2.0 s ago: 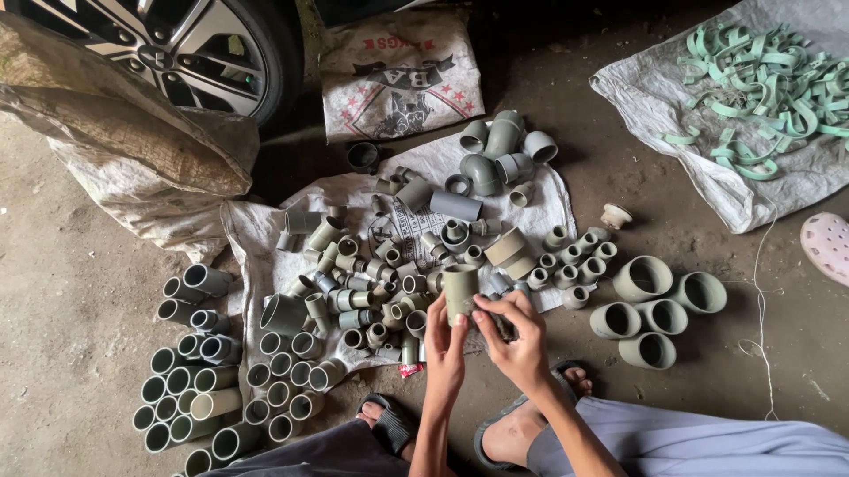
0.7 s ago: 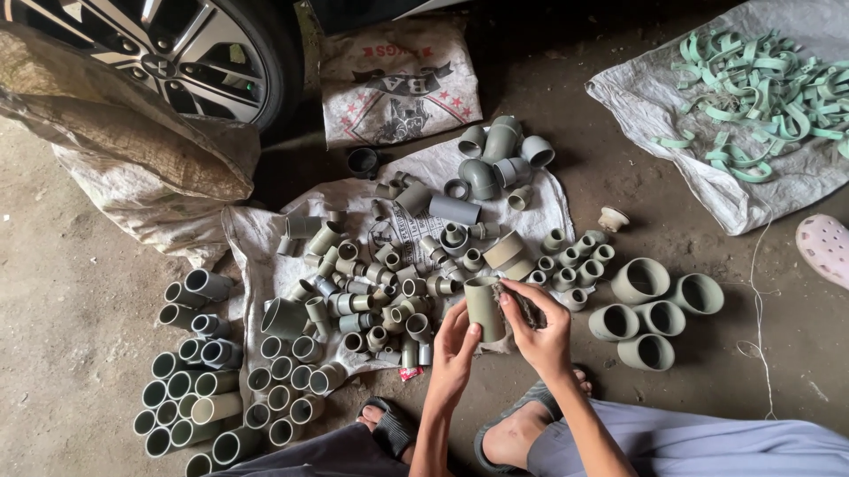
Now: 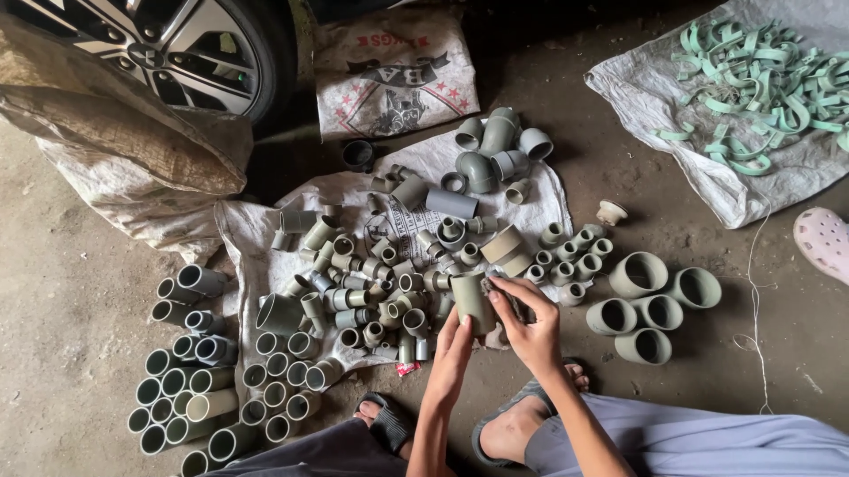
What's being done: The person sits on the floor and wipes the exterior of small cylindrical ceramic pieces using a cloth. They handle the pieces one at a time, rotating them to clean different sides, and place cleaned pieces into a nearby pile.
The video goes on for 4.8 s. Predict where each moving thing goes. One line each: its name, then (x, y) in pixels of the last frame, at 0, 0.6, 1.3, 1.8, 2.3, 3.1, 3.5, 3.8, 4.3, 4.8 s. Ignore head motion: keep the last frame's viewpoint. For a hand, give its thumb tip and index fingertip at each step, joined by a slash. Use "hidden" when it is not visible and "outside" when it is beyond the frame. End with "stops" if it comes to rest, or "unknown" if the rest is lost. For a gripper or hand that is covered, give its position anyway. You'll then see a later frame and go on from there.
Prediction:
left hand: (469, 316)/(482, 294) (475, 322)/(473, 288) (475, 318)/(455, 284) (466, 318)/(464, 306) (457, 317)/(451, 300) (454, 315)/(448, 294) (474, 325)/(471, 308) (462, 319)/(450, 291) (484, 325)/(468, 293) (465, 319)/(469, 298)
right hand: (495, 295)/(491, 278) (491, 298)/(490, 281) (488, 299)/(486, 284) (490, 306)/(487, 298) (481, 316)/(477, 309) (478, 314)/(474, 301) (501, 294)/(498, 280) (482, 307)/(482, 291) (491, 297)/(491, 281) (498, 296)/(498, 279)

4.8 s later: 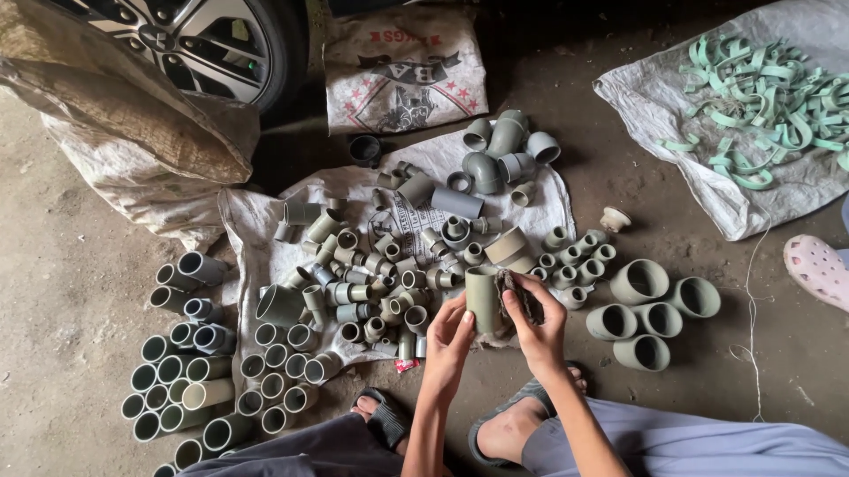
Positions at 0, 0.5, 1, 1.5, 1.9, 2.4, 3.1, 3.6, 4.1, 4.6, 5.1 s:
olive-grey straight pipe coupling: (483, 299) (483, 300) (479, 295) (486, 297) (463, 289) (467, 295) (441, 305) (446, 304) (444, 304) (447, 308) (449, 310)
grey-brown wiping cloth: (516, 305) (515, 308) (511, 306) (522, 307) (501, 313) (516, 305) (495, 321) (493, 323) (479, 330) (476, 350) (478, 352)
left hand: (472, 315)/(477, 295) (479, 324)/(482, 300) (485, 319)/(459, 278) (482, 321)/(469, 320) (462, 311)/(463, 302) (463, 324)/(447, 291) (440, 313)/(400, 280) (448, 313)/(388, 283) (444, 308)/(391, 280) (453, 317)/(398, 282) (452, 318)/(405, 282)
right hand: (507, 294)/(507, 277) (510, 293)/(508, 276) (505, 292)/(508, 272) (517, 292)/(520, 273) (484, 315)/(485, 299) (517, 297)/(511, 276) (478, 323)/(478, 303) (479, 318)/(480, 312) (486, 323)/(477, 304) (467, 336)/(469, 332) (464, 347)/(457, 333)

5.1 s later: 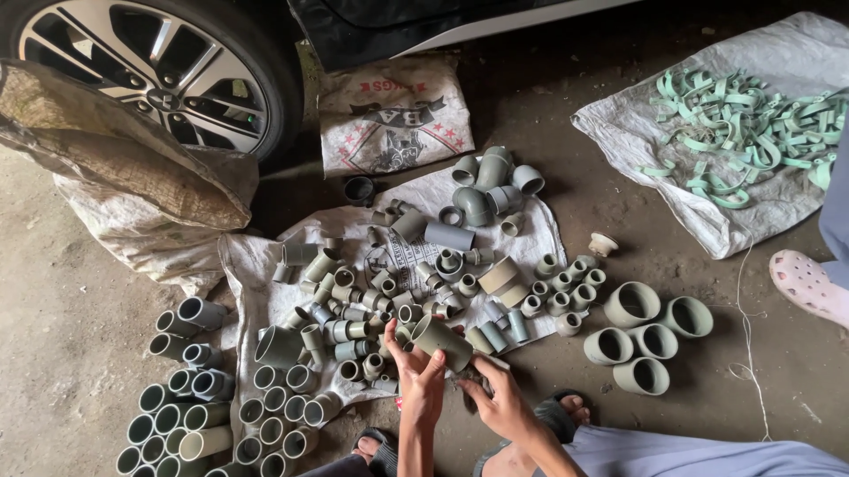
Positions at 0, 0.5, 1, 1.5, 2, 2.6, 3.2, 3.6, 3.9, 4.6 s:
olive-grey straight pipe coupling: (442, 343) (455, 334) (447, 338) (451, 333) (445, 345) (449, 335) (457, 330) (452, 336) (457, 338) (462, 329)
grey-brown wiping cloth: (472, 384) (471, 400) (466, 411) (467, 400) (469, 418) (467, 397) (468, 399) (465, 395) (466, 413) (469, 402)
left hand: (445, 351)/(398, 318) (442, 343)/(428, 311) (454, 360)/(437, 324) (460, 346)/(439, 323) (442, 364)/(444, 321) (463, 358)/(427, 322) (467, 359)/(435, 311) (459, 355)/(424, 318) (455, 364)/(447, 330) (462, 353)/(459, 334)
right hand: (458, 380)/(451, 366) (470, 370)/(480, 349) (464, 379)/(479, 362) (463, 371)/(463, 357) (466, 389)/(461, 384) (463, 373)/(462, 366) (469, 372)/(463, 358) (463, 377)/(460, 357) (471, 381)/(466, 376) (471, 369)/(465, 356)

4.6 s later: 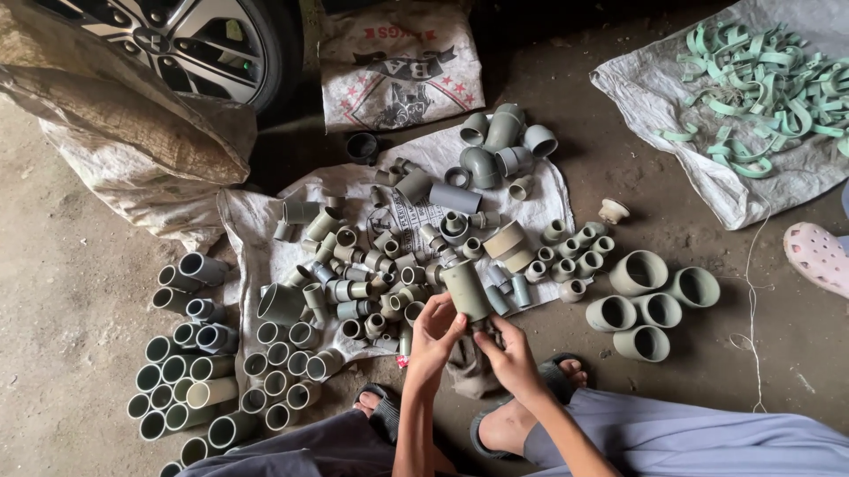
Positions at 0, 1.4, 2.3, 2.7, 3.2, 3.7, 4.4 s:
olive-grey straight pipe coupling: (467, 291) (458, 301) (445, 310) (441, 299) (458, 307) (457, 318) (462, 305)
grey-brown wiping cloth: (471, 363) (468, 367) (489, 339) (475, 351) (476, 357) (470, 390) (479, 388)
left hand: (466, 316)/(464, 297) (458, 321)/(458, 305) (444, 327)/(419, 280) (435, 304)/(415, 279) (466, 316)/(432, 282) (447, 330)/(440, 273) (457, 327)/(459, 289)
right hand: (474, 332)/(468, 318) (465, 347)/(459, 343) (494, 332)/(489, 303) (479, 336)/(466, 316) (484, 336)/(475, 330) (465, 364)/(461, 361) (473, 352)/(468, 351)

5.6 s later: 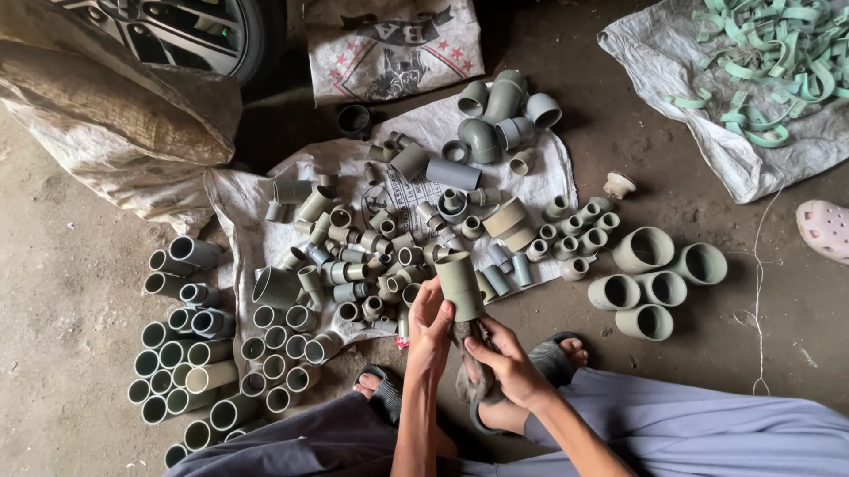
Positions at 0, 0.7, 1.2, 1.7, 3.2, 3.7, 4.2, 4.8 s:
olive-grey straight pipe coupling: (460, 286) (473, 297) (465, 290) (459, 302) (58, 469) (122, 430) (132, 410) (132, 410)
grey-brown wiping cloth: (475, 363) (478, 382) (482, 363) (470, 371) hidden hidden (465, 314) (502, 238)
left hand: (449, 305)/(452, 278) (454, 313)/(480, 283) (456, 308)/(464, 304) (454, 316)/(442, 304) (96, 454)/(42, 465) (151, 427)/(138, 417) (85, 436)/(86, 422) (108, 290)/(110, 273)
right hand: (464, 341)/(461, 340) (480, 347)/(470, 360) (468, 345)/(475, 355) (465, 350)/(466, 358) unknown

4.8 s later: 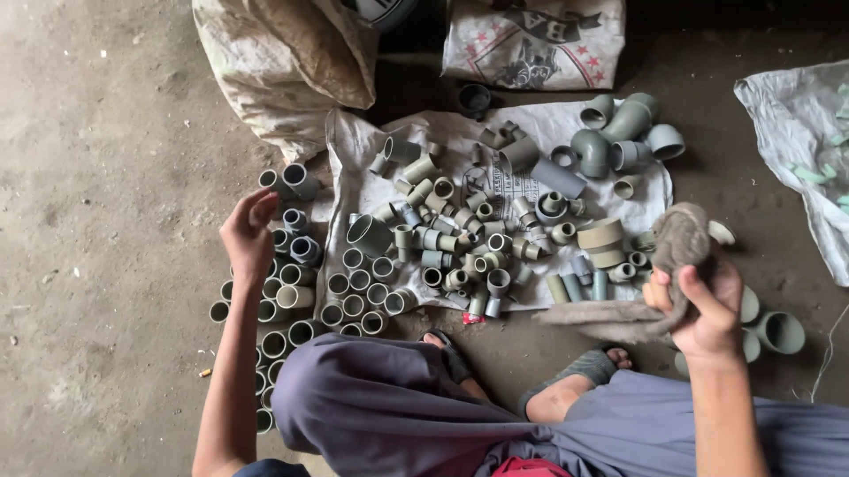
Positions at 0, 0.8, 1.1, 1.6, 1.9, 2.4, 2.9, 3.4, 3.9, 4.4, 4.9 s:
grey-brown wiping cloth: (670, 265) (693, 275) (688, 279) (682, 286) (683, 288) (676, 282) (678, 285) (730, 312) (565, 310) (562, 305) (575, 303)
small olive stepped pipe reducer: (439, 241) (439, 241) (439, 241) (433, 229) (424, 207) (494, 194) (515, 177) (616, 229) (541, 260) (543, 261) (553, 269)
left hand: (264, 206)/(271, 191) (413, 248)/(429, 223) (422, 260)/(433, 226) (431, 239)/(431, 215) (423, 184)/(418, 191) (511, 203)/(497, 186) (500, 161)/(522, 165) (596, 235)/(595, 169) (533, 277)/(522, 233) (534, 270)/(527, 237) (544, 276)/(543, 249)
right hand: (682, 273)/(683, 234) (722, 263)/(704, 233) (713, 271)/(698, 241) (709, 272)/(697, 245) (712, 272)/(699, 246) (702, 266)/(693, 243) (710, 266)/(694, 246) (765, 304)/(734, 281) (552, 301)/(569, 278) (545, 289)/(554, 286) (557, 292)/(566, 285)

